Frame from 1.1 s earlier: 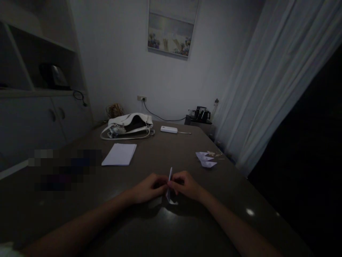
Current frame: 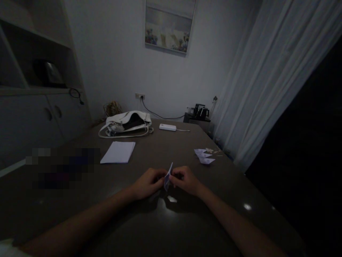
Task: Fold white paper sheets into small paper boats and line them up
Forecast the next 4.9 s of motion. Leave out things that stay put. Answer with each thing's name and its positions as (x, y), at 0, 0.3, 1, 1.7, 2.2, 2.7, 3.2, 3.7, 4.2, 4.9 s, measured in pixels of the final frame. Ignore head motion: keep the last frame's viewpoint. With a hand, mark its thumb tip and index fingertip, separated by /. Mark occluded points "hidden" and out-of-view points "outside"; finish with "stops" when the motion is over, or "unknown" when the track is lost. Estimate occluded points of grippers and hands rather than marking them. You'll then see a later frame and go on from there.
left hand: (169, 179)/(172, 181) (169, 180)/(169, 181) (166, 173)/(166, 172) (165, 174)/(166, 172) (165, 180)/(171, 174) (164, 184)/(168, 185) (164, 185)/(168, 185) (166, 180)/(167, 179) (169, 178)/(167, 179) (167, 182)/(173, 176)
right hand: (169, 177)/(171, 184) (170, 175)/(171, 182) (170, 169)/(171, 176) (168, 175)/(166, 180) (168, 177)/(165, 180) (166, 185)/(165, 185) (167, 184)/(165, 185) (166, 181)/(165, 182) (170, 175)/(168, 177) (167, 181)/(168, 183)

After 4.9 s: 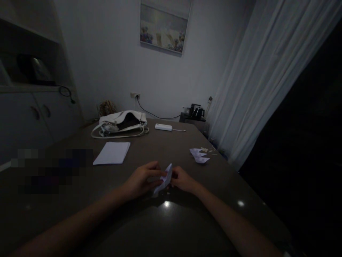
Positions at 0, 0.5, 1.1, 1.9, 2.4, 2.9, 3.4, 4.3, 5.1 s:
white paper boat: (165, 179) (165, 177) (169, 166) (166, 166) (163, 174) (161, 173) (159, 170) (160, 174) (163, 173)
left hand: (162, 181)/(168, 176) (161, 176)/(166, 176) (160, 173)/(162, 171) (160, 177)/(162, 173) (161, 175)/(162, 172) (159, 174)/(161, 176) (155, 171)/(158, 170) (157, 175)/(159, 177) (165, 172)/(164, 169)
right hand: (163, 181)/(164, 183) (163, 178)/(163, 179) (167, 170)/(166, 167) (169, 169)/(166, 159) (167, 170)/(163, 164) (172, 163)/(164, 163) (172, 163)/(163, 162) (172, 163)/(163, 161) (166, 175)/(163, 165)

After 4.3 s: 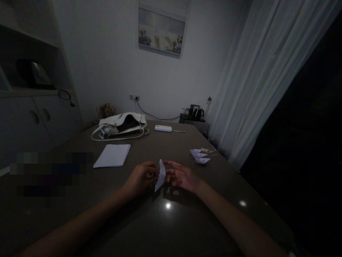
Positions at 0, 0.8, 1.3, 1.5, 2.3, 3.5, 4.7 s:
white paper boat: (161, 176) (164, 174) (163, 173) (163, 173) (189, 158) (207, 166) (207, 166)
left hand: (158, 176)/(160, 179) (166, 173)/(165, 170) (164, 170)/(164, 172) (162, 170)/(162, 173) (158, 165)/(159, 169) (159, 169)/(158, 172) (159, 171)/(158, 174)
right hand: (173, 164)/(163, 163) (167, 176)/(164, 167) (169, 166)/(167, 165) (171, 164)/(171, 166) (198, 153)/(197, 156) (213, 161)/(215, 165) (217, 155)/(216, 156)

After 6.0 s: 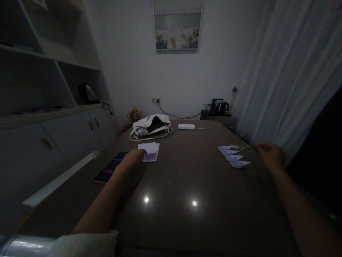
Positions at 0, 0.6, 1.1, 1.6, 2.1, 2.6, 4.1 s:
white paper sheet: (149, 150) (186, 162) (189, 168) (194, 162) (191, 168) (192, 179) (188, 179)
left hand: (143, 156)/(146, 154) (179, 171)/(183, 170) (184, 170)/(184, 172) (184, 166)/(182, 171) (183, 167)/(182, 167) (180, 168)/(184, 167) (186, 172)/(187, 172)
right hand: (256, 145)/(257, 146) (211, 160)/(205, 149) (201, 187)/(192, 176) (200, 165)/(197, 169) (198, 170)/(196, 170) (199, 172)/(192, 170) (195, 177)/(193, 176)

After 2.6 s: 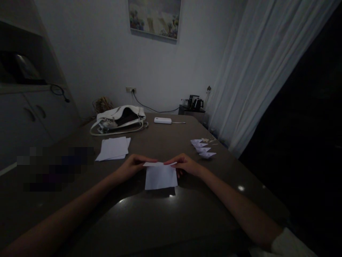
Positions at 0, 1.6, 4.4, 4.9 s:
left hand: (151, 164)/(156, 162) (157, 168)/(158, 168) unknown
right hand: (171, 166)/(164, 165) (166, 172)/(165, 171) (167, 173)/(167, 171) (168, 171)/(168, 170)

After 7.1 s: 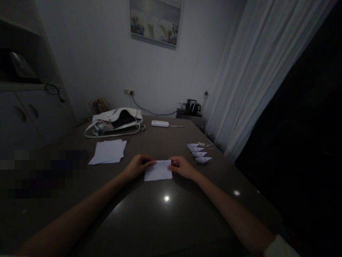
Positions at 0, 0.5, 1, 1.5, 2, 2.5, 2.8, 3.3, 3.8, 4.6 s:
white paper sheet: (158, 170) (159, 173) (166, 179) (165, 179) (153, 168) (160, 174) (158, 180) (160, 178) (169, 164) (163, 171)
left hand: (156, 162)/(157, 163) (158, 163)/(158, 165) (165, 167)/(164, 171) (164, 167)/(162, 171) (152, 160)/(150, 163) (158, 164)/(157, 168) (161, 169)/(160, 169) (158, 167)/(157, 168) (146, 160)/(146, 161) (157, 161)/(155, 165)
right hand: (167, 169)/(167, 166) (166, 168)/(165, 167) (164, 166)/(165, 169) (165, 167)/(168, 170) (175, 156)/(175, 160) (170, 163)/(170, 165) (166, 168)/(168, 170) (168, 165)/(169, 168) (178, 156)/(179, 158) (170, 166)/(165, 158)

